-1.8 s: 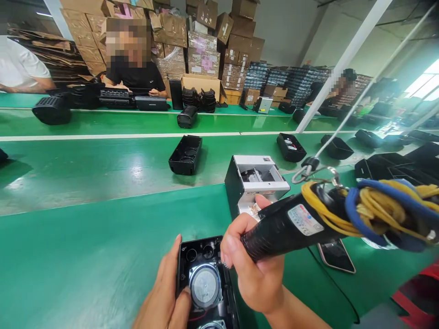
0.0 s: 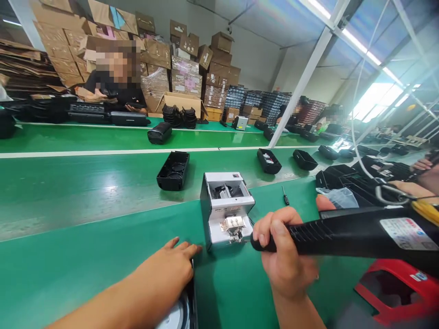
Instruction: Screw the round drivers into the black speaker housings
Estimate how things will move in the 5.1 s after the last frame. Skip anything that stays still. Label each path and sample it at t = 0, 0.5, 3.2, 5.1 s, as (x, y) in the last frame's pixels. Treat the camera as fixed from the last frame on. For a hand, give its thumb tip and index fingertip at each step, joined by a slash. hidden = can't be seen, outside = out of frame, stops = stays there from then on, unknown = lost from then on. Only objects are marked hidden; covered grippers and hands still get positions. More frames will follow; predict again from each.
black electric screwdriver with yellow and blue cords: (350, 233) (285, 199) (275, 199) hidden
black speaker housing: (180, 309) (180, 309) (168, 311) (166, 320)
left hand: (176, 286)/(185, 295) (217, 194)/(219, 197) outside (152, 298)/(152, 256)
right hand: (277, 217)/(315, 196) (242, 211)/(260, 193) (236, 216)/(257, 192) unknown

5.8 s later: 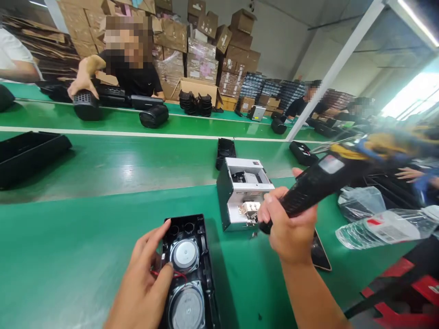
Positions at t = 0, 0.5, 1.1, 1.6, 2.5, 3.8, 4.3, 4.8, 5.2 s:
black electric screwdriver with yellow and blue cords: (319, 183) (297, 265) (297, 239) (303, 237) (280, 239) (354, 221) (307, 202) (294, 298) (290, 297)
black speaker housing: (188, 276) (187, 287) (184, 282) (186, 280) (186, 284) hidden (185, 276) (188, 284) (190, 287)
left hand: (166, 255)/(167, 224) (165, 258)/(170, 224) (182, 283)/(190, 251) (188, 286)/(196, 287) outside/(190, 243) unknown
right hand: (265, 197)/(293, 175) (239, 258)/(277, 223) (242, 236)/(274, 205) (249, 234)/(285, 202) (217, 249)/(245, 212) (257, 220)/(292, 200) (262, 209)/(288, 184) (246, 290)/(281, 253) (239, 289)/(272, 252)

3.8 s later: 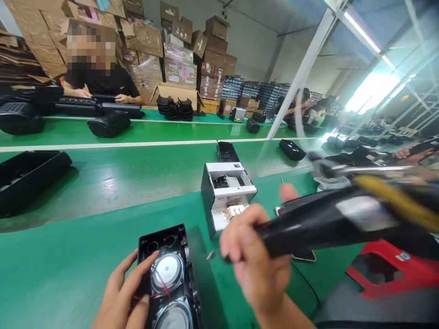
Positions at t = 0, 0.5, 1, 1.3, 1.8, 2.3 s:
black electric screwdriver with yellow and blue cords: (322, 222) (283, 204) (276, 311) (272, 310) (259, 326) (294, 308)
black speaker housing: hidden (170, 300) (173, 308) (176, 311) (174, 311) (173, 310)
right hand: (236, 230)/(267, 206) (242, 217)/(265, 187) (229, 309)/(262, 261) (223, 309)/(253, 261) outside/(222, 304) (225, 318)/(253, 261)

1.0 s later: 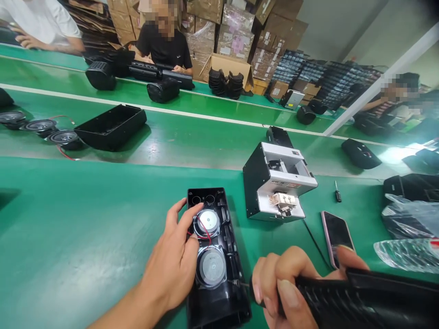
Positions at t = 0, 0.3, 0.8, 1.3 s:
black electric screwdriver with yellow and blue cords: (360, 302) (353, 299) (344, 306) (390, 310)
right hand: (290, 276)/(340, 249) (280, 273)/(325, 246) (257, 281)/(292, 268) (285, 282)/(326, 245)

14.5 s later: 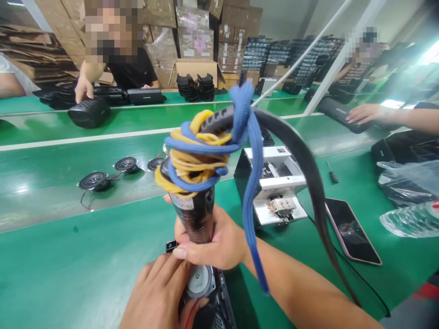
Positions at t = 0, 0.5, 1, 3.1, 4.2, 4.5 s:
black electric screwdriver with yellow and blue cords: (193, 206) (204, 207) (205, 207) outside outside (387, 165)
black speaker housing: (206, 297) (206, 295) (207, 296) (203, 280) (228, 298) (228, 298)
left hand: (192, 282)/(198, 254) (196, 283)/(201, 258) (192, 287)/(202, 259) (196, 271)/(209, 262) (248, 187)/(248, 197) (264, 170)/(268, 174)
right hand: (169, 269)/(182, 224) (182, 260)/(187, 223) (179, 264)/(190, 224) (388, 194)/outside (358, 180)/outside (308, 187)/(338, 158)

